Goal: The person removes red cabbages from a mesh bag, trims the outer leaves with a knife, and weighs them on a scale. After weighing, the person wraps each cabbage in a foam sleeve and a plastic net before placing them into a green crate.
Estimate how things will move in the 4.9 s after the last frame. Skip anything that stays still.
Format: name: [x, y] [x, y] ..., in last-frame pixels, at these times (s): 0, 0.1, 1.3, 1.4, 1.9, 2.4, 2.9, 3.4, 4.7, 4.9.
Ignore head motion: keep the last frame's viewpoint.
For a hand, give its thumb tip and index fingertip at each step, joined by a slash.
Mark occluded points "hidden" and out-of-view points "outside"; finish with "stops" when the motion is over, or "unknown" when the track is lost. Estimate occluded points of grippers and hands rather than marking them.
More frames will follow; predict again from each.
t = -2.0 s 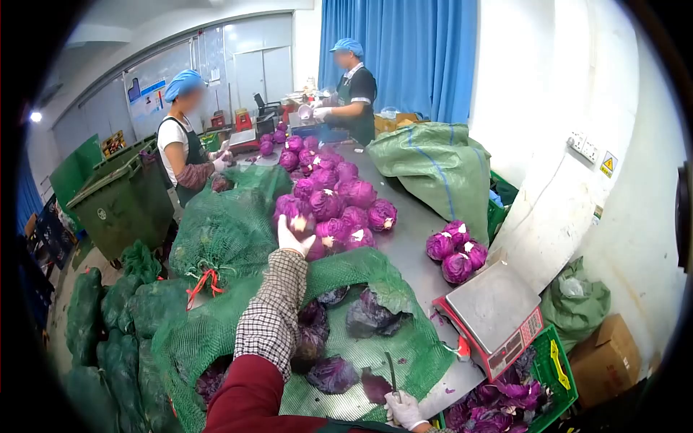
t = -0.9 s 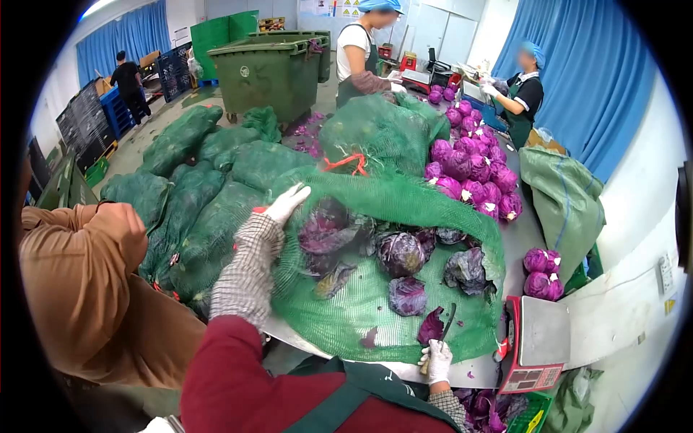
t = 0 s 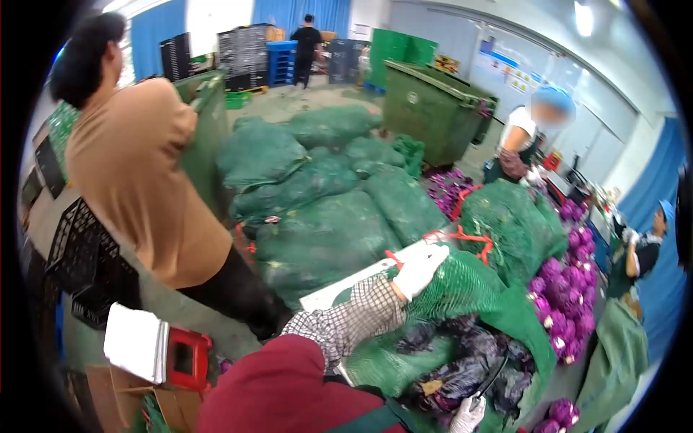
curved knife: [484, 390] [481, 384] [477, 419] [466, 424] outside outside outside outside hidden hidden
red cabbage: [457, 384] [457, 384] [453, 398] [454, 402] [467, 412] [465, 414] [471, 413] stops
left hand: [446, 253]/[447, 256] [421, 248]/[415, 241] [433, 401]/[441, 381] [443, 403]/[454, 378] [444, 432]/[487, 404] [446, 428]/[488, 406] [452, 431]/[493, 403] [457, 432]/[495, 402] outside/[502, 401] [481, 431]/[498, 400]
right hand: [466, 398]/[476, 392] [461, 400]/[472, 393] [454, 421]/[456, 418] [435, 427]/[442, 422] outside outside outside outside outside outside

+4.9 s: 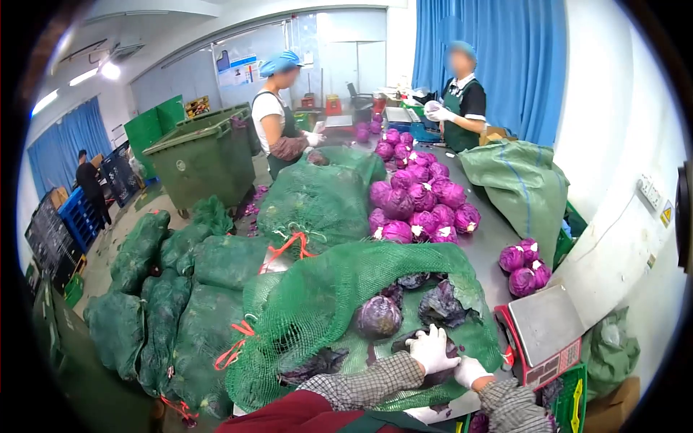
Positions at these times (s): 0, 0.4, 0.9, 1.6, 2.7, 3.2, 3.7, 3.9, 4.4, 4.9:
curved knife: hidden hidden [437, 359] [447, 360] hidden [445, 370] [548, 400] [464, 374] [439, 380] [526, 398]
red cabbage: [435, 357] [432, 355] [412, 364] [423, 370] [391, 380] [424, 392] [388, 371] [406, 373] [406, 361] [423, 374]
left hand: [456, 361]/[438, 329] [454, 362]/[440, 335] [410, 379]/[405, 346] [420, 397]/[417, 348] [392, 387]/[377, 357] [422, 410]/[430, 360] [382, 384]/[368, 347] [409, 386]/[389, 341] [412, 349]/[393, 335] [425, 352]/[419, 346]
right hand: [454, 366]/[457, 367] [449, 371]/[452, 372] [431, 371]/[432, 361] [442, 369]/[441, 361] [483, 381]/[490, 375] [432, 388]/[444, 373] [530, 409]/[542, 400] [452, 391]/[456, 374] [428, 393]/[427, 388] [526, 402]/[525, 400]

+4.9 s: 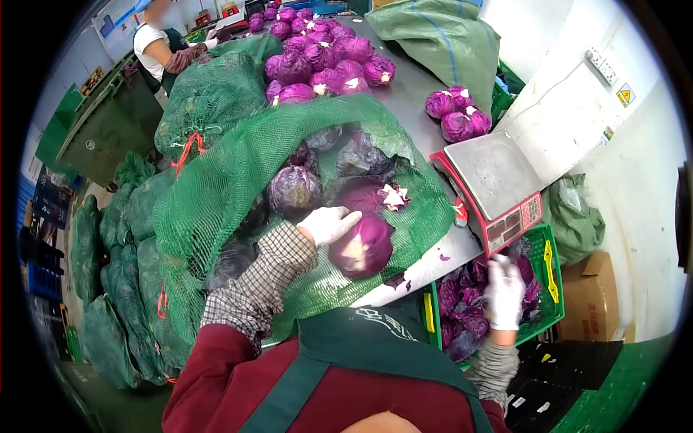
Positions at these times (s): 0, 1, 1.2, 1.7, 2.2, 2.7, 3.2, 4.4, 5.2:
curved knife: [493, 260] [393, 217] [410, 211] [547, 265] [359, 232] [470, 251] [338, 245] [349, 248] [358, 230]
red cabbage: [361, 245] [376, 245] [375, 259] [337, 249] [345, 239] [323, 242] [314, 275] [350, 283] [361, 283]
purple cabbage leaf: hidden hidden [393, 228] [513, 270] hidden hidden hidden hidden hidden
left hand: [353, 216]/[347, 212] [388, 263]/[374, 214] [381, 285]/[375, 235] [346, 278]/[309, 220] [355, 267]/[323, 211] [323, 264]/[298, 220] [308, 315]/[280, 254] [355, 302]/[332, 249] [365, 306]/[350, 249]
right hand: [494, 266]/[493, 262] [395, 230]/[397, 224] [411, 219]/[410, 221] [533, 270]/[546, 263] [369, 254]/[365, 237] [455, 266]/[461, 257] [332, 269]/[336, 248] [345, 271]/[344, 250] [366, 247]/[363, 240]

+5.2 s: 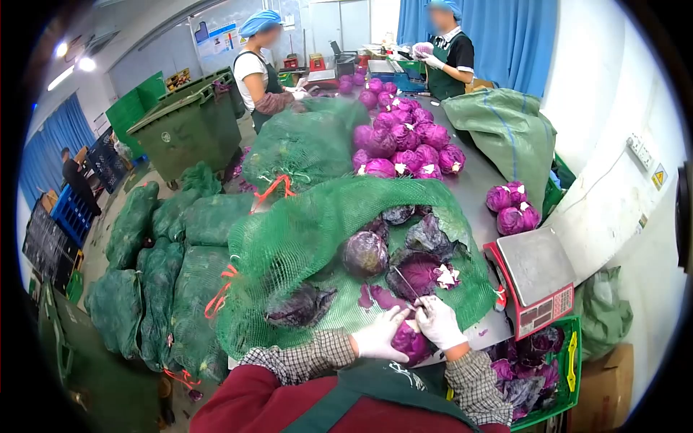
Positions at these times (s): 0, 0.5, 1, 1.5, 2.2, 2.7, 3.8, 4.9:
curved knife: [416, 296] [452, 317] [445, 313] [441, 308] [462, 297] [468, 304] [439, 284] [466, 311]
red cabbage: [407, 340] [398, 330] [421, 309] [428, 316] [433, 324] [405, 309] [421, 297] [406, 295]
left hand: [405, 359]/[405, 310] [397, 343]/[393, 299] [419, 337]/[409, 284] [430, 339]/[425, 289] [439, 341]/[444, 302] [398, 329]/[395, 282] [425, 319]/[412, 279] [398, 299]/[396, 281]
right hand: [419, 310]/[418, 305] [442, 331]/[443, 326] [435, 324]/[440, 314] [442, 324]/[448, 309] [465, 302]/[465, 308] [459, 320]/[461, 314] [430, 303]/[437, 291] [456, 325]/[456, 320]

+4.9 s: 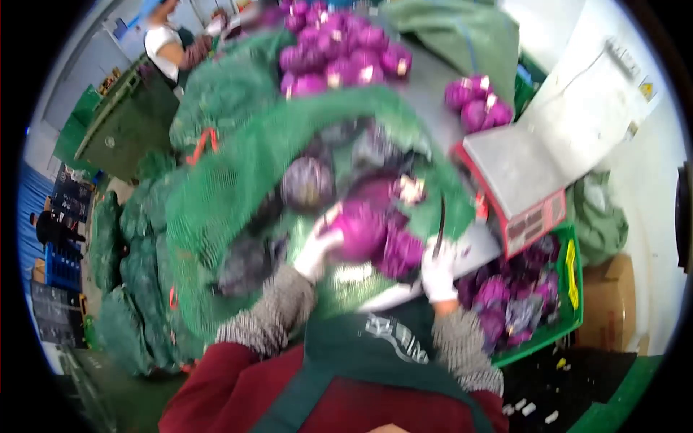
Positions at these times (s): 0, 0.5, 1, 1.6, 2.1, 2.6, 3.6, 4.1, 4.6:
curved knife: [440, 233] [565, 262] [428, 228] [506, 223] [443, 203] [445, 234] [537, 249] [371, 260] [350, 246]
green mesh bag: [298, 195] [298, 195] [298, 195] [298, 195] [298, 195] [298, 195] [298, 195] [266, 204] [267, 211]
red cabbage: [355, 229] [357, 237] [363, 262] [335, 247] [350, 275] [347, 101] [360, 49] stops
purple cabbage leaf: [401, 253] [497, 263] hidden hidden hidden hidden hidden hidden hidden
small cabbage scrap: hidden hidden hidden hidden [422, 223] [432, 252] hidden hidden hidden
left hand: [344, 236]/[343, 212] [332, 201]/[373, 201] [342, 227]/[390, 241] [339, 213]/[389, 245] [340, 235]/[397, 264] [332, 101]/[345, 90] [389, 80]/[370, 59] [169, 189]/[167, 173] [201, 238]/[188, 223]
right hand: [430, 251]/[429, 245] [548, 274]/[549, 268] [402, 265]/[407, 235] [484, 252]/[491, 237] [417, 232]/[410, 223] [423, 256]/[426, 246] [521, 258]/[544, 246] [356, 302]/[356, 292] [351, 287]/[352, 286]

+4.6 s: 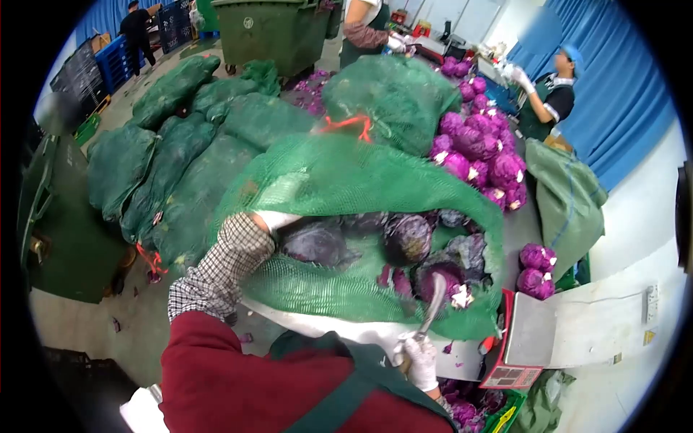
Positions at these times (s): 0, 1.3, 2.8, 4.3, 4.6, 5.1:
curved knife: [430, 314] [436, 304] [452, 339] hidden hidden [457, 323]
red cabbage: [314, 241] [314, 241] [436, 318] [433, 312] [446, 304] [429, 331]
left hand: [319, 204]/[314, 179] [241, 238]/[238, 229] [424, 343]/[456, 299] [456, 332]/[451, 306] [443, 335]/[441, 295] [426, 349]/[436, 304]
right hand: [409, 341]/[405, 339] [417, 321]/[416, 320] [428, 355]/[437, 350] [453, 329]/[451, 329] [441, 328]/[442, 323] [436, 339]/[443, 332]

